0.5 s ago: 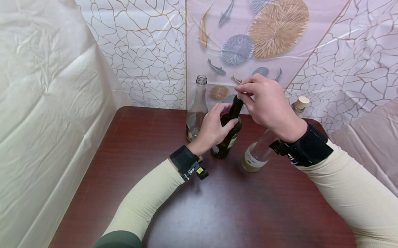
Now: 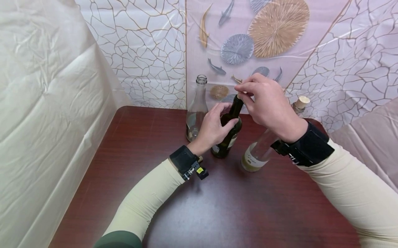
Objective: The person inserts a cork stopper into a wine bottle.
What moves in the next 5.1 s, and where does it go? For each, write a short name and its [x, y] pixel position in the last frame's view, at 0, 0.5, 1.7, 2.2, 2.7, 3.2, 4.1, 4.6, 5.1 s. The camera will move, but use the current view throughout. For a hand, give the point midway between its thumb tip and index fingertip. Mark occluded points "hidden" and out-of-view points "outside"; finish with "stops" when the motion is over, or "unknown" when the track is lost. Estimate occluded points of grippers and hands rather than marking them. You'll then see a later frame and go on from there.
left hand: [238, 113] [238, 113] [238, 113] [239, 114] [239, 114] [215, 127] [180, 154] [177, 157] [177, 158]
right hand: [240, 92] [245, 87] [243, 96] [243, 96] [243, 93] [240, 111] [225, 155] [221, 158] [214, 159]

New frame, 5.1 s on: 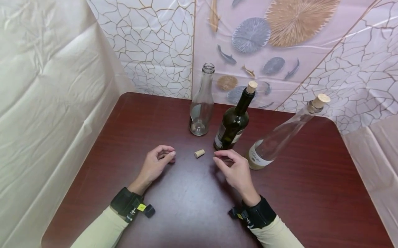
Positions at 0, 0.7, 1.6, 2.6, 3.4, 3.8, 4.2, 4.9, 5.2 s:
beige cork stopper: [200, 153] hidden [190, 151] [195, 147] [195, 155] [195, 155] [200, 154] [203, 162] [204, 162]
left hand: [179, 152] [181, 155] [185, 155] [197, 150] [196, 155] [197, 156] [195, 143] [206, 88] [212, 89]
right hand: [218, 156] [198, 155] [193, 150] [200, 144] [199, 155] [199, 155] [207, 155] [211, 160] [211, 161]

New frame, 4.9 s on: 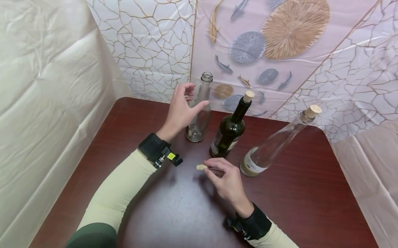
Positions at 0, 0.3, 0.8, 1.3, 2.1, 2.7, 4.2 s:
beige cork stopper: [201, 167] [202, 168] [202, 168] [202, 170] [204, 171] [204, 172] [204, 116]
short clear glass bottle: [200, 111] [201, 111] [200, 111] [199, 112] [196, 119] [192, 126] [192, 126]
left hand: [204, 95] [210, 96] [210, 97] [209, 99] [205, 106] [200, 112] [200, 113]
right hand: [208, 166] [208, 166] [209, 167] [208, 168] [211, 169] [210, 169] [209, 112]

